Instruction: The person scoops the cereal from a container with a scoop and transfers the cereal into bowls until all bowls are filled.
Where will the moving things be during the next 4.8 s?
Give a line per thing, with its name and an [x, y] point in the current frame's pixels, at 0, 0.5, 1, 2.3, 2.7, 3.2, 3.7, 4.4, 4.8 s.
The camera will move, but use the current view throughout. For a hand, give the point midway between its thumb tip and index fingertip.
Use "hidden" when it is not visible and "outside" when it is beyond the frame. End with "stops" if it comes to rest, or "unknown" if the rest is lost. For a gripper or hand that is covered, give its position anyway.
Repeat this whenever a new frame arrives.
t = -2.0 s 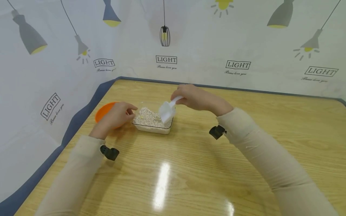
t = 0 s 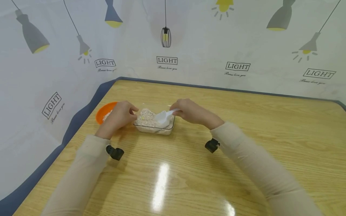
white plastic scoop: [163, 118] [161, 117] [162, 114] [150, 100] [136, 101] [128, 103] [122, 105] [117, 107] [117, 106]
left hand: [139, 113] [138, 113] [137, 113] [114, 105] [108, 107] [106, 111] stops
right hand: [171, 113] [171, 113] [174, 111] [164, 98] [150, 98] [141, 99] [133, 101] [125, 102] [124, 100]

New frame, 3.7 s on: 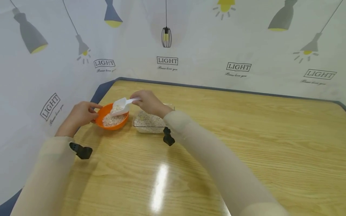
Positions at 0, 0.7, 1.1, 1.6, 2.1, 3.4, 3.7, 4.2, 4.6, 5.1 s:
white plastic scoop: [122, 106] [117, 108] [117, 107] [122, 102] [125, 103] [156, 102] [163, 109] [163, 113] [161, 113] [154, 115]
left hand: [104, 111] [105, 111] [104, 112] [104, 112] [104, 112] [132, 108] [136, 112] [137, 114] [137, 115] [137, 118]
right hand: [134, 101] [125, 103] [124, 101] [129, 100] [134, 99] [163, 99] [169, 103] [172, 109] [170, 109] [163, 112]

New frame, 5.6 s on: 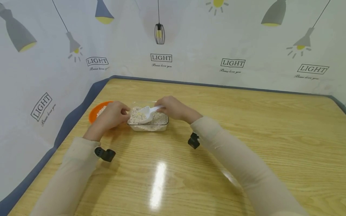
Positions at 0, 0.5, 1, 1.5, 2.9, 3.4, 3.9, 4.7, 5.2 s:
white plastic scoop: [147, 113] [146, 113] [148, 110] [151, 104] [131, 100] [129, 102] [127, 102] [125, 101] [122, 98]
left hand: [130, 117] [132, 113] [132, 113] [131, 112] [96, 107] [97, 111] stops
right hand: [157, 110] [157, 109] [161, 106] [165, 102] [145, 98] [143, 99] [141, 99] [135, 94] [133, 94]

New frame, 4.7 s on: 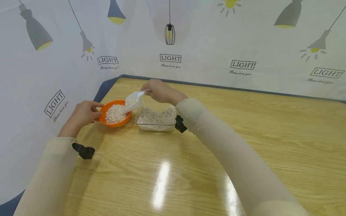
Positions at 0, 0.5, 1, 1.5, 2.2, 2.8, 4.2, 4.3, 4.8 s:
white plastic scoop: [135, 100] [132, 97] [130, 96] [130, 97] [129, 96] [139, 94] [163, 114] [162, 115] [159, 115]
left hand: [108, 110] [108, 110] [107, 110] [107, 110] [107, 110] [115, 103] [140, 114] stops
right hand: [144, 94] [143, 94] [140, 93] [139, 94] [141, 93] [150, 92] [171, 111] [171, 112] [167, 113]

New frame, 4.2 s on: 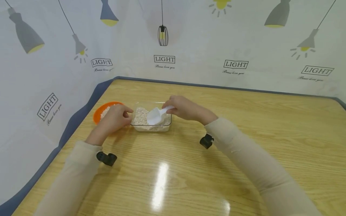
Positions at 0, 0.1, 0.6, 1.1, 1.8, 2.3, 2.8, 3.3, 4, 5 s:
white plastic scoop: [157, 115] [156, 115] [153, 115] [151, 115] [152, 114] [154, 109] [152, 105] [141, 103] [125, 105] [119, 110]
left hand: [134, 115] [134, 115] [134, 115] [134, 115] [135, 115] [132, 113] [120, 109] [105, 108] [102, 112] [101, 114]
right hand: [165, 111] [165, 113] [161, 113] [159, 113] [163, 111] [166, 107] [165, 103] [155, 101] [139, 103] [131, 105]

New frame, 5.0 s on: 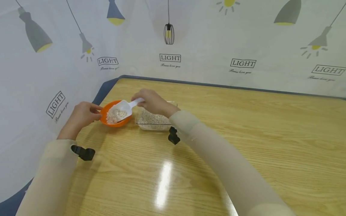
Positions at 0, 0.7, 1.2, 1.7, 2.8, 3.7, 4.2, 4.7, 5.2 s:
white plastic scoop: [124, 109] [123, 110] [122, 110] [127, 105] [154, 102] [163, 113] [157, 113] [155, 114] [156, 110]
left hand: [107, 112] [107, 112] [107, 112] [107, 112] [136, 107] [141, 112] stops
right hand: [137, 103] [135, 104] [135, 104] [140, 101] [165, 98] [171, 109] [167, 111] [165, 110] [169, 106]

